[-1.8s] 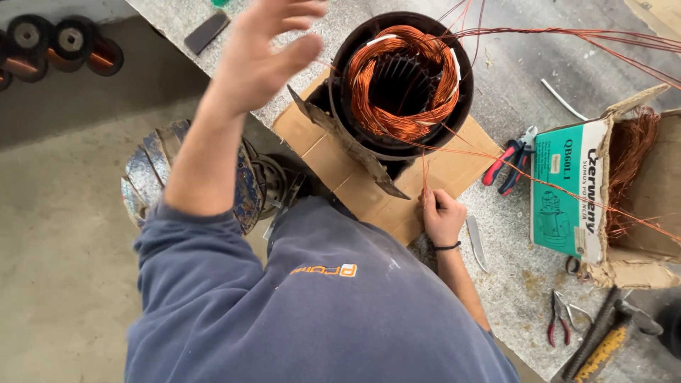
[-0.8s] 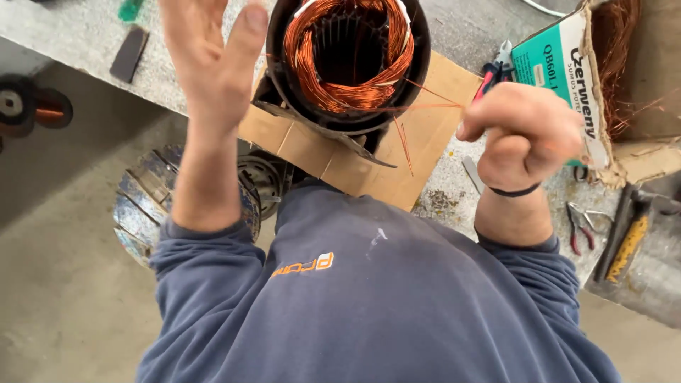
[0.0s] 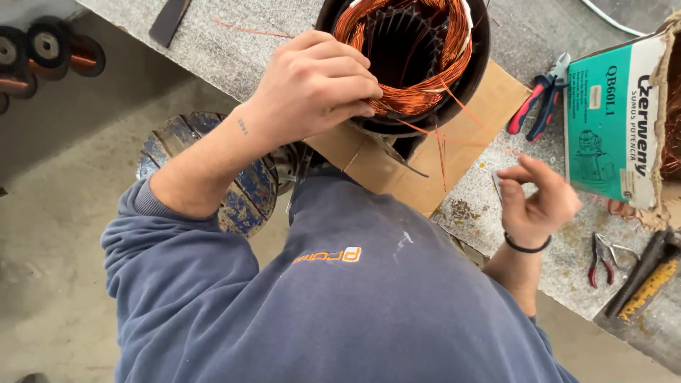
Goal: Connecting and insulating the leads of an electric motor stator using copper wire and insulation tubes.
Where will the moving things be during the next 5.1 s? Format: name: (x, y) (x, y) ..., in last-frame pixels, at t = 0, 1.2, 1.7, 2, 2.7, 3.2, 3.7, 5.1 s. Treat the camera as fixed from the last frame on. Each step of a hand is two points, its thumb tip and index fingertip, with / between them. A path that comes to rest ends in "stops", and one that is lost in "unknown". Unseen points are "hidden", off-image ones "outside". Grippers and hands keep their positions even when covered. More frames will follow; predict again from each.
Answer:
left hand: (366, 114)/(370, 96) (366, 115)/(382, 100) (380, 129)/(382, 101) (382, 131)/(378, 109) (381, 122)/(377, 81) (382, 124)/(377, 79) (375, 33)/(379, 2) (413, 17)/(454, 3)
right hand: (505, 179)/(527, 159) (435, 170)/(436, 165) (433, 155)/(446, 120) (413, 166)/(424, 104) (457, 180)/(466, 148) (462, 189)/(467, 176) (459, 185)/(464, 174) (455, 182)/(458, 173)

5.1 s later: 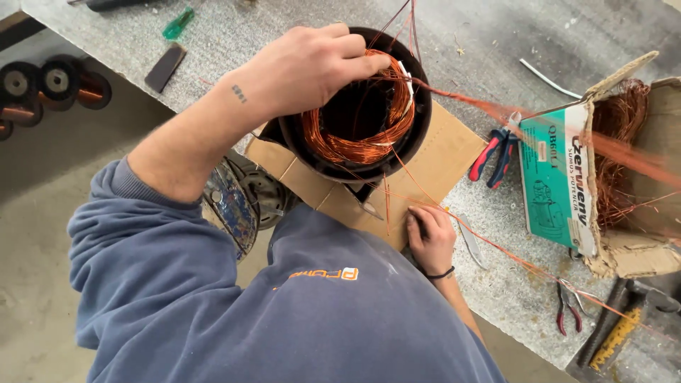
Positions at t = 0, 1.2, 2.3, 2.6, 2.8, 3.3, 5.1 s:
left hand: (348, 75)/(381, 66) (399, 200)/(416, 119) (428, 224)/(431, 207) (465, 206)/(462, 196) (493, 223)/(499, 206) (292, 188)/(301, 171) unknown
right hand: (410, 218)/(413, 209) (407, 214)/(409, 206) (410, 209)/(411, 202) (414, 203)/(416, 196) (416, 201)/(418, 194) (411, 206)/(415, 198) (432, 218)/(439, 207)

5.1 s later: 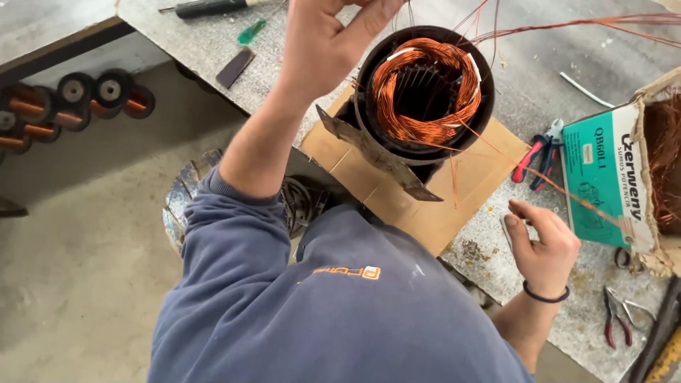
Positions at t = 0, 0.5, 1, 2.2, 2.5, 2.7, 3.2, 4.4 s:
right hand: (507, 216)/(514, 205) (504, 227)/(506, 218) (443, 233)/(441, 227) (474, 356)/(475, 352) outside/(486, 379) outside outside (477, 264)/(480, 269)

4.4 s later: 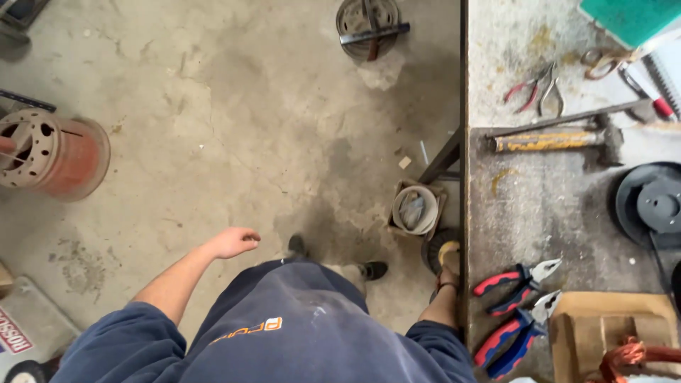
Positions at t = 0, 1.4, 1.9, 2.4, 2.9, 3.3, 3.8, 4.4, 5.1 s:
thin white insulation tube: hidden (313, 229) (282, 161) (217, 249) (206, 240) (186, 151) (8, 238) (193, 142) (233, 92)
thin white insulation tube: hidden hidden hidden hidden hidden (189, 133) (4, 211) (185, 114) (202, 74)
pair of pale blue insulation tubes: hidden (405, 90) (405, 90) (405, 90) (405, 90) (405, 90) (312, 75) (350, 120) (288, 127)
left hand: (256, 247)/(258, 241) (261, 229)/(265, 231) (254, 207)/(242, 181) (223, 264)/(231, 266) (217, 244)/(224, 247) (212, 146)/(214, 146) (43, 224)/(75, 236) (214, 154)/(219, 157) (248, 88)/(263, 90)
right hand: (449, 210)/(443, 220) (364, 240)/(364, 247) (314, 180)/(319, 181) (368, 109)/(367, 106) (420, 66)/(420, 68) (239, 173)/(241, 168) (315, 81)/(324, 68) (347, 147)/(344, 149) (313, 145)/(317, 157)

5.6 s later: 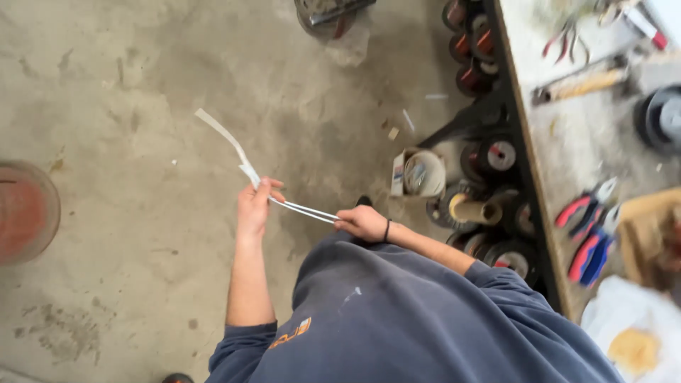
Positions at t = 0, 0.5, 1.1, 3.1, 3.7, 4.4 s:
thin white insulation tube: (253, 179) (265, 112) outside outside outside outside
thin white insulation tube: (236, 147) (273, 101) outside outside outside hidden
pair of pale blue insulation tubes: (306, 211) (443, 74) outside hidden hidden hidden
left hand: (268, 179)/(281, 184) (274, 122)/(287, 127) outside outside outside outside
right hand: (339, 224)/(341, 227) (432, 118)/(423, 122) outside outside outside outside

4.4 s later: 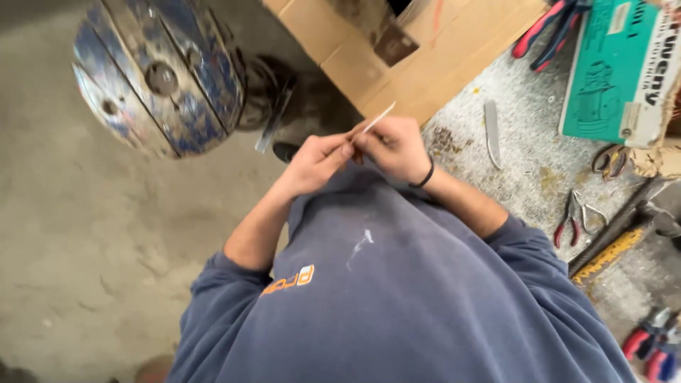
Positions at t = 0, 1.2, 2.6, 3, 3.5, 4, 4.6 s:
red and blue cutting pliers: (553, 30) hidden hidden (482, 128) (460, 115) (490, 67) (490, 67)
thin white insulation tube: (375, 120) (429, 91) (348, 112) (338, 105) (370, 115) (464, 177) (438, 99)
left hand: (348, 146)/(351, 160) (245, 171)/(258, 150) (312, 162)/(319, 151) (312, 145)/(328, 133) (306, 165)/(319, 157) (311, 138)/(327, 126) (348, 80)/(375, 71)
right hand: (363, 135)/(358, 129) (535, 56)/(510, 81) (575, 33)/(563, 34) (475, 148)/(484, 104) (446, 132)/(473, 113) (510, 135)/(509, 136) (491, 125)/(485, 106)

